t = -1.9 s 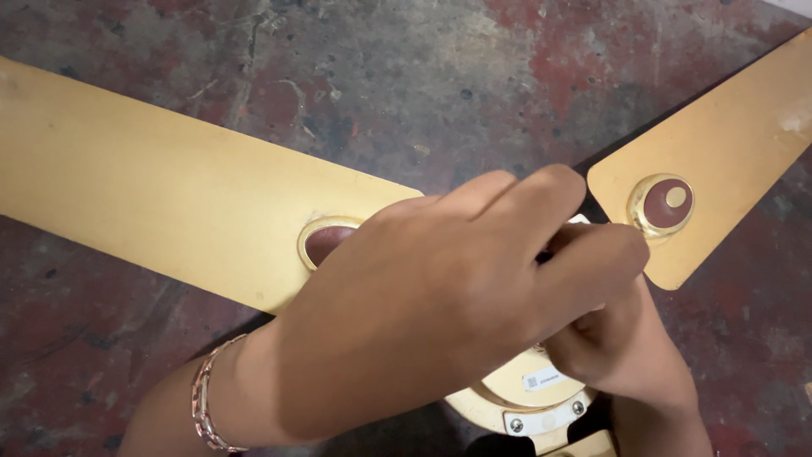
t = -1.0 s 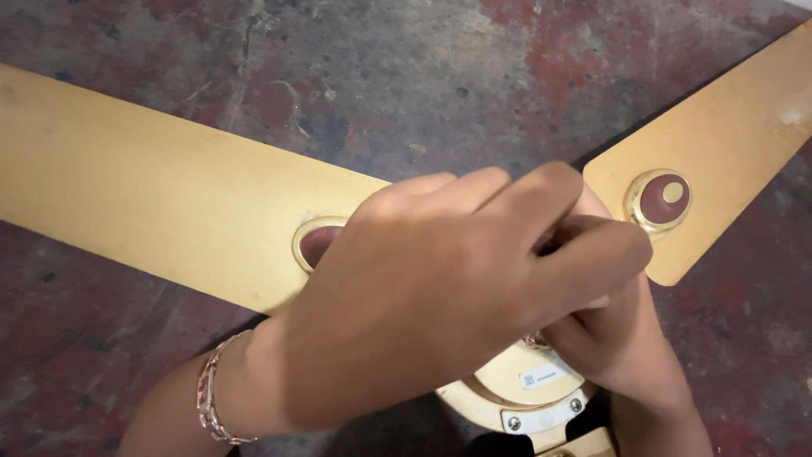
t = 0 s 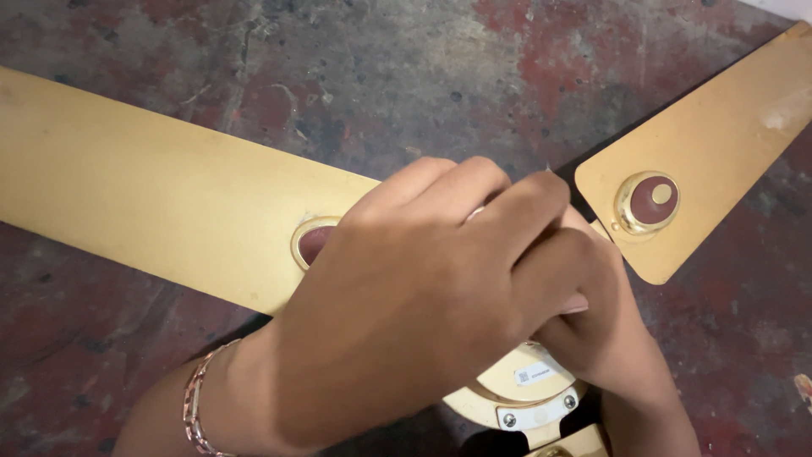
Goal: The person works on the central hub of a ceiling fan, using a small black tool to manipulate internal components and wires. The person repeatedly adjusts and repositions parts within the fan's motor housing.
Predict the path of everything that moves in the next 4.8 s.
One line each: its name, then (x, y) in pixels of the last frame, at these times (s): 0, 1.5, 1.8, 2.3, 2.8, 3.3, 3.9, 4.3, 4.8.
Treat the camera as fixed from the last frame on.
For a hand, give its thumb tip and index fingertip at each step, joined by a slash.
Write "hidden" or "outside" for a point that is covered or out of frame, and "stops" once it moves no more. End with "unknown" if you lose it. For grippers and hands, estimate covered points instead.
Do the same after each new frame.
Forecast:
black-handled screwdriver: hidden (549, 216) (535, 229) (535, 225) (536, 222) (562, 205) (548, 197) (542, 215) (557, 204)
left hand: (548, 282)/(550, 266) (614, 251)/(605, 214) (590, 204)/(604, 150) (602, 233)/(610, 167) (584, 164)/(630, 147) (610, 251)/(638, 185) (594, 240)/(625, 189) (603, 287)/(583, 225) (598, 249)/(643, 224)
right hand: (509, 290)/(508, 243) (520, 256)/(513, 210) (501, 242)/(513, 209) (508, 242)/(512, 215) (507, 243)/(502, 219) (521, 234)/(516, 216) (517, 234)/(511, 236) (536, 241)/(514, 215) (531, 232)/(520, 221)

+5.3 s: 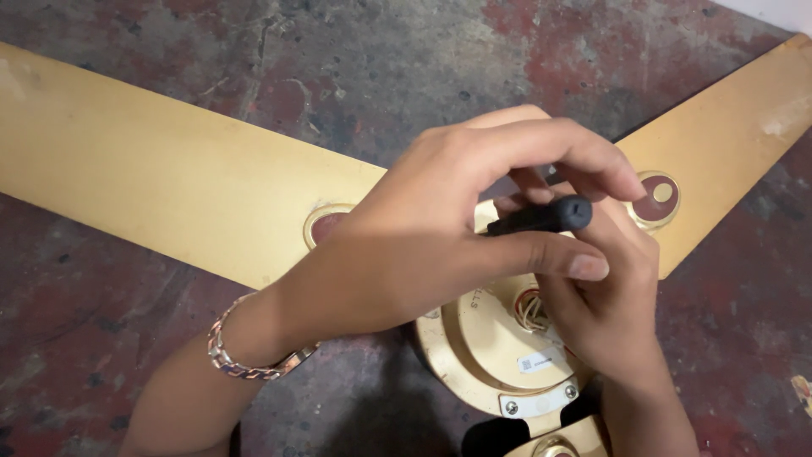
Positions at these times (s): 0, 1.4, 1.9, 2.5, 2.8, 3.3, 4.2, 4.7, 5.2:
black-handled screwdriver: (533, 220) (535, 233) (553, 242) (562, 251) (556, 245) (559, 241) (551, 250) (563, 239) (547, 247)
left hand: (594, 268)/(617, 200) (563, 273)/(599, 221) (525, 273)/(603, 226) (589, 284)/(620, 218) (556, 254)/(627, 208) (589, 288)/(620, 219) (581, 291)/(624, 208) (535, 270)/(609, 216) (568, 280)/(634, 199)
right hand: (545, 245)/(528, 203) (534, 246)/(540, 208) (511, 248)/(530, 216) (529, 258)/(543, 217) (517, 255)/(535, 206) (533, 254)/(536, 204) (530, 252)/(540, 211) (522, 251)/(527, 218) (517, 254)/(524, 205)

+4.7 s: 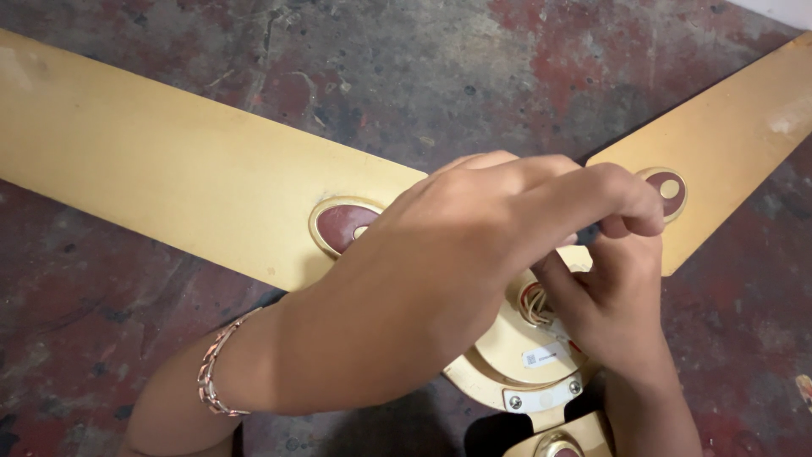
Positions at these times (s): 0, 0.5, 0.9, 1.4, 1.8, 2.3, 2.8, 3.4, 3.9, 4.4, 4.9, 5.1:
black-handled screwdriver: (577, 237) (561, 245) (551, 236) (546, 221) (556, 224) (553, 221) (550, 217) (575, 223) (548, 224) (538, 214) (530, 205) (514, 215)
left hand: (551, 269)/(634, 215) (586, 280)/(660, 197) (569, 264)/(645, 201) (559, 245)/(633, 197) (576, 251)/(626, 192) (515, 250)/(630, 212) (570, 243)/(603, 200) (509, 231)/(645, 194) (573, 257)/(610, 187) (464, 236)/(634, 219) (541, 225)/(591, 187) (565, 252)/(574, 189)
right hand: (531, 248)/(538, 216) (527, 252)/(536, 202) (526, 259)/(531, 209) (536, 235)/(534, 194) (542, 232)/(552, 188) (532, 238)/(537, 215) (544, 249)/(529, 213) (545, 234)/(543, 216) (538, 248)/(543, 191) (530, 229)/(535, 204) (512, 240)/(522, 187) (502, 250)/(514, 181)

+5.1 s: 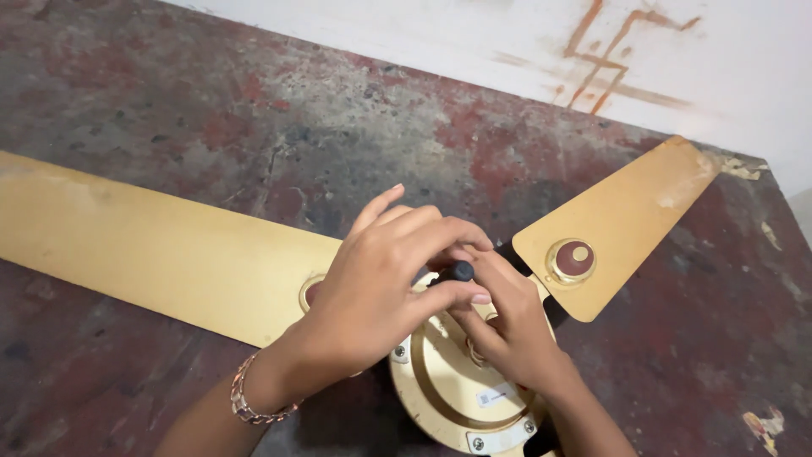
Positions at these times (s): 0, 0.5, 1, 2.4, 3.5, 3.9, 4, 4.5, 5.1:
black-handled screwdriver: (448, 273) (462, 266) (448, 275) (452, 285) (451, 281) (452, 282) (453, 279) (456, 276) (469, 280)
left hand: (478, 294)/(479, 249) (453, 280)/(493, 252) (478, 305)/(487, 257) (489, 318)/(453, 269) (490, 303)/(449, 270) (486, 301)/(446, 270) (487, 301)/(447, 269) (479, 296)/(455, 267) (466, 290)/(487, 271)
right hand: (449, 303)/(450, 248) (453, 287)/(461, 255) (462, 297)/(461, 253) (462, 304)/(459, 262) (481, 291)/(462, 260) (487, 296)/(460, 259) (487, 295)/(461, 261) (480, 288)/(464, 258) (480, 288)/(467, 258)

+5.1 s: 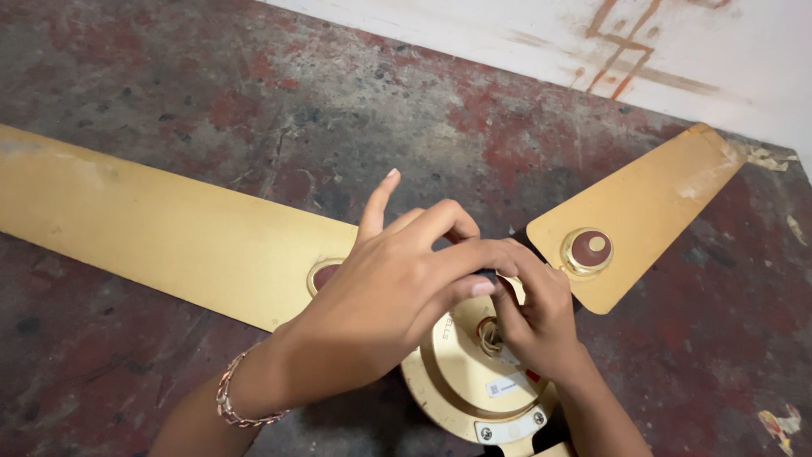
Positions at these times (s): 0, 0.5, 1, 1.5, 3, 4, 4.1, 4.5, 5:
black-handled screwdriver: (483, 274) (479, 272) (467, 274) (469, 277) (486, 277) (495, 282) (491, 281) stops
left hand: (482, 286)/(504, 266) (489, 294)/(490, 271) (502, 305)/(469, 270) (508, 305)/(467, 260) (472, 283)/(499, 260) (499, 295)/(502, 263) (487, 299)/(504, 259) (460, 277)/(500, 248) (449, 281)/(508, 248)
right hand: (492, 283)/(481, 252) (496, 280)/(481, 256) (484, 281)/(471, 250) (487, 300)/(469, 256) (467, 290)/(493, 275) (480, 293)/(480, 264) (487, 295)/(489, 270) (479, 290)/(488, 273) (476, 287)/(478, 261)

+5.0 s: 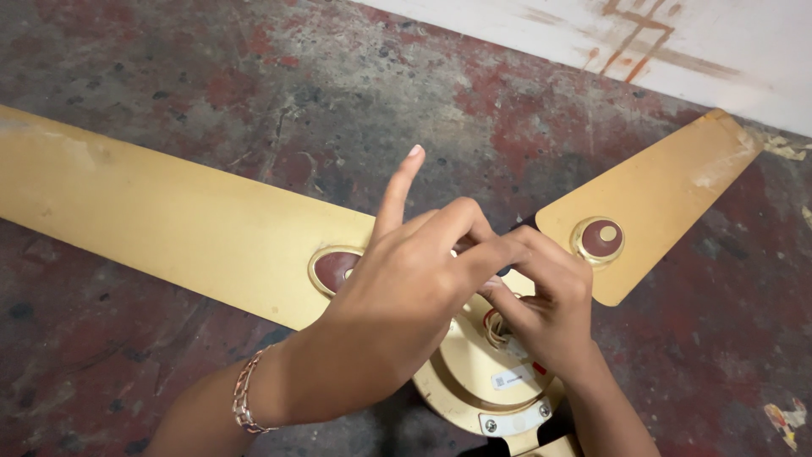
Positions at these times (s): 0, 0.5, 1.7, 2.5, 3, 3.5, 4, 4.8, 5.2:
black-handled screwdriver: (503, 269) (508, 272) (500, 273) (500, 280) (502, 268) (495, 271) (489, 277) (487, 285) hidden
left hand: (460, 275)/(524, 242) (512, 308)/(516, 251) (503, 297)/(537, 217) (483, 298)/(532, 241) (508, 318)/(529, 242) (463, 291)/(531, 238) (502, 307)/(521, 229) (489, 297)/(515, 240) (475, 301)/(526, 254)
right hand: (486, 280)/(488, 253) (475, 281)/(508, 261) (491, 282)/(506, 250) (484, 287)/(500, 250) (482, 281)/(500, 251) (476, 285)/(489, 249) (481, 287)/(488, 246) (471, 300)/(479, 256) (471, 293)/(477, 264)

